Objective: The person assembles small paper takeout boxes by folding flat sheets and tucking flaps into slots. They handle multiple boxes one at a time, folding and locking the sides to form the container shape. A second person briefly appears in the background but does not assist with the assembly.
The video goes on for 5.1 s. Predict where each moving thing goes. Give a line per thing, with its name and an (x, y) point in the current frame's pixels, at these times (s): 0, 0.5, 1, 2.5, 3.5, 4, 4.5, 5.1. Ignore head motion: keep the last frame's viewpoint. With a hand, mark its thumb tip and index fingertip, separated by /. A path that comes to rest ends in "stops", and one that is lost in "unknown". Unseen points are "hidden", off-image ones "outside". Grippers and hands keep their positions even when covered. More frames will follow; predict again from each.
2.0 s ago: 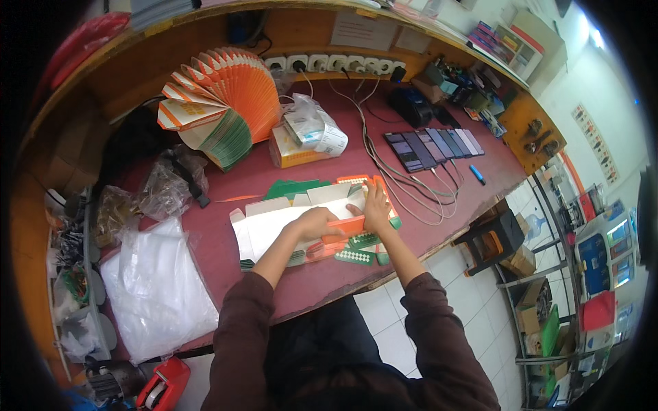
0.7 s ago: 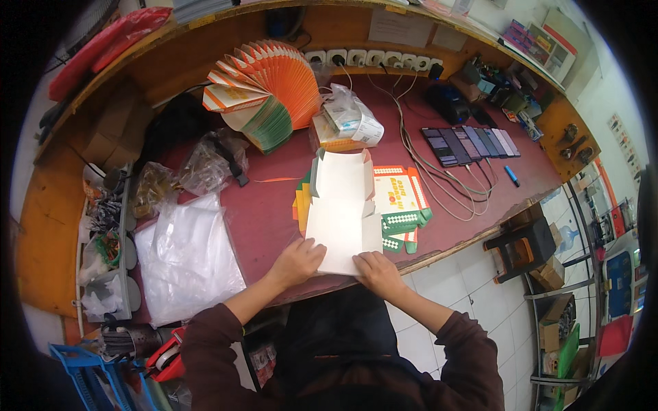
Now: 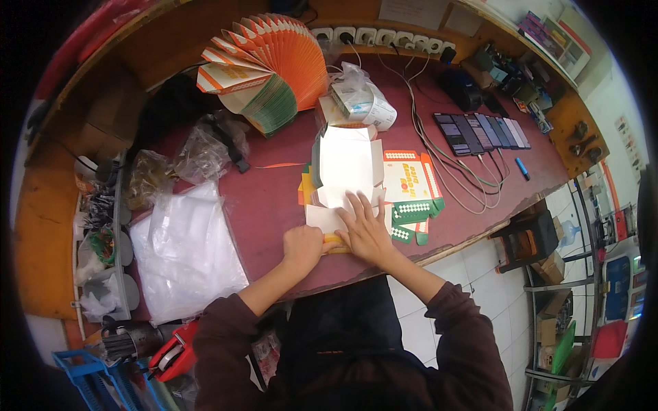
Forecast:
stack of creased takeout box blanks: (345, 190) (344, 197) (363, 203) (382, 188) (383, 191) (391, 186) (375, 183) (373, 185)
left hand: (340, 248)/(313, 245) (333, 266)/(336, 248) (322, 212)/(332, 212) (359, 214)/(348, 205) (363, 210)/(355, 186) (377, 211)/(372, 175) (362, 202)/(331, 185) (396, 183)/(387, 162)
right hand: (339, 233)/(342, 207) (349, 267)/(337, 224) (394, 235)/(388, 216) (399, 223)/(407, 225) (394, 233)/(401, 209) (406, 217)/(413, 206) (391, 206)/(408, 200) (398, 182)/(409, 199)

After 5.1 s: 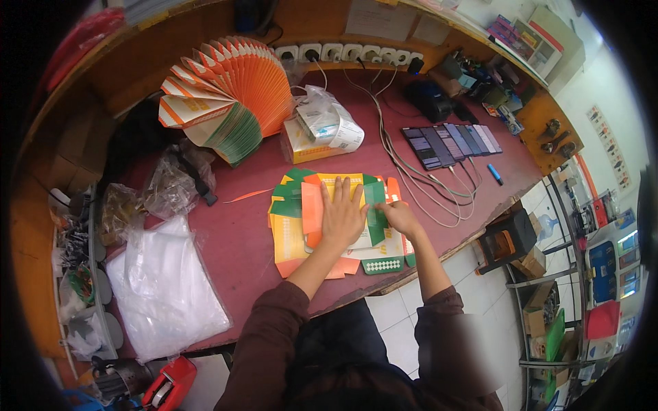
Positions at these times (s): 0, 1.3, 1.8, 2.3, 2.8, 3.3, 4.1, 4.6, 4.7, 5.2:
stack of creased takeout box blanks: (343, 209) (340, 235) (335, 249) (352, 221) (354, 188) (341, 202) (371, 207) (344, 210) (343, 211) (342, 204)
left hand: (367, 205)/(356, 185) (320, 254)/(303, 249) (304, 238)/(308, 239) (309, 252)/(313, 226) (326, 221)/(306, 215) (321, 222)/(304, 204) (359, 282)/(349, 272) (314, 267)/(311, 258) (317, 264)/(314, 256) (322, 249)/(311, 249)
right hand: (369, 204)/(381, 219) (359, 263)/(378, 262) (365, 287)/(361, 251) (368, 258)/(365, 241) (362, 239)/(368, 229) (361, 231)/(369, 217) (378, 247)/(375, 231) (356, 278)/(358, 263) (356, 273)/(359, 259) (331, 250)/(351, 253)

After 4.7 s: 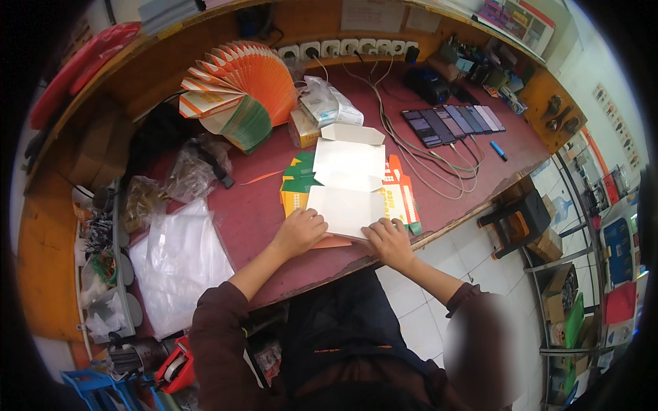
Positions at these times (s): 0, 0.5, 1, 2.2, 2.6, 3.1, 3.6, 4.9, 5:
stack of creased takeout box blanks: (347, 185) (347, 180) (344, 172) (349, 180) (335, 182) (355, 195) (356, 177) (345, 186) (347, 183)
pile of flat printed box blanks: (300, 197) (300, 197) (300, 197) (300, 197) (300, 197) (326, 224) (329, 207) (380, 223) (380, 223)
left hand: (326, 236)/(323, 228) (331, 223)/(321, 224) (336, 223)/(330, 203) (337, 238)/(345, 223) (274, 198)/(271, 185) (292, 221)/(278, 208) (295, 190)/(283, 174) (395, 160)/(396, 149) (398, 167)/(401, 155)
right hand: (364, 244)/(365, 230) (340, 224)/(359, 227) (339, 207)/(333, 183) (375, 176)/(375, 162) (384, 174)/(395, 158) (403, 223)/(417, 214) (408, 192)/(416, 177) (410, 145)/(407, 153) (409, 145)/(409, 151)

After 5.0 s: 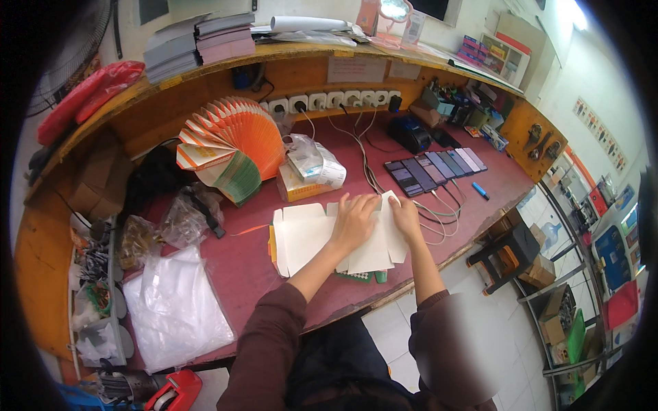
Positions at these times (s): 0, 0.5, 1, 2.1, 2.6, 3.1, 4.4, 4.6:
stack of creased takeout box blanks: (331, 236) (330, 231) (340, 234) (317, 241) (359, 253) stops
single orange, yellow and green takeout box: hidden hidden hidden (369, 216) (341, 208) (335, 269) (302, 267) (298, 261)
left hand: (378, 220)/(380, 208) (368, 253)/(365, 244) (341, 258)/(329, 231) (368, 248)/(366, 232) (333, 225)/(335, 220) (349, 282)/(345, 274) (343, 279)/(334, 257) (341, 278)/(329, 254)
right hand: (390, 197)/(391, 202) (383, 231)/(384, 237) (390, 243)/(399, 234) (393, 209)/(401, 207) (379, 232)/(382, 222) (364, 272)/(368, 268) (354, 271)/(357, 261) (347, 279)/(346, 261)

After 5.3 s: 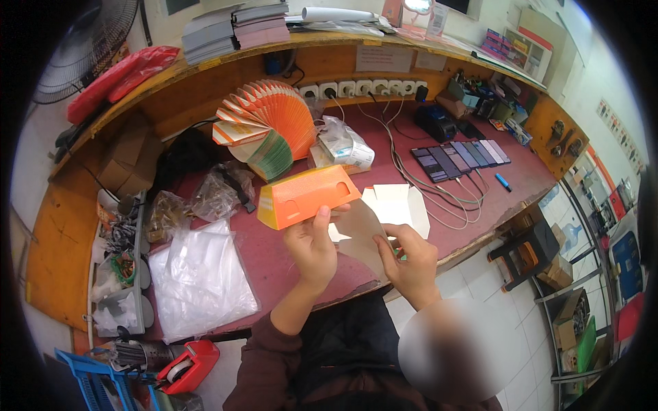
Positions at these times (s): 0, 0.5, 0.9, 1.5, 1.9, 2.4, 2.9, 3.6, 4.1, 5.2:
single orange, yellow and green takeout box: (331, 213) (325, 193) (319, 214) (321, 221) (317, 235) (356, 232) (359, 258) (372, 261) (373, 275) (334, 230)
left hand: (322, 207)/(327, 192) (326, 193)/(322, 182) (377, 243)/(373, 235) (368, 236)/(375, 232) (373, 245)/(378, 236) (297, 216)/(315, 205) (361, 243)/(360, 237) (365, 251)/(370, 243) (378, 255)/(384, 249) (342, 233)/(336, 217)
right hand: (377, 241)/(383, 217) (380, 237)/(376, 228) (389, 224)/(389, 223) (392, 229)/(395, 230) (386, 241)/(387, 236) (385, 240)/(394, 220) (385, 236)/(389, 231) (399, 220)/(400, 218) (395, 218)/(399, 214) (360, 262)/(356, 232)

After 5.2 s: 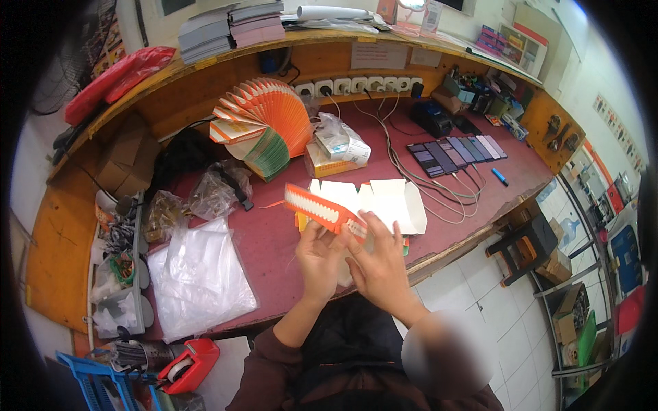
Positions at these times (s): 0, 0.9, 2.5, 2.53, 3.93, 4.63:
single orange, yellow and green takeout box: (331, 224) (331, 265) (332, 251) (332, 253) (375, 260) (367, 311)
left hand: (339, 227)/(332, 211) (356, 253)/(353, 240) (375, 252)/(369, 233) (374, 251)/(367, 232) (371, 315)/(373, 297) (352, 323)/(354, 329)
right hand: (357, 256)/(353, 226) (378, 231)/(379, 236) (379, 235)/(381, 237) (380, 235)/(381, 238) (385, 238)/(403, 224) (382, 280)/(381, 274)

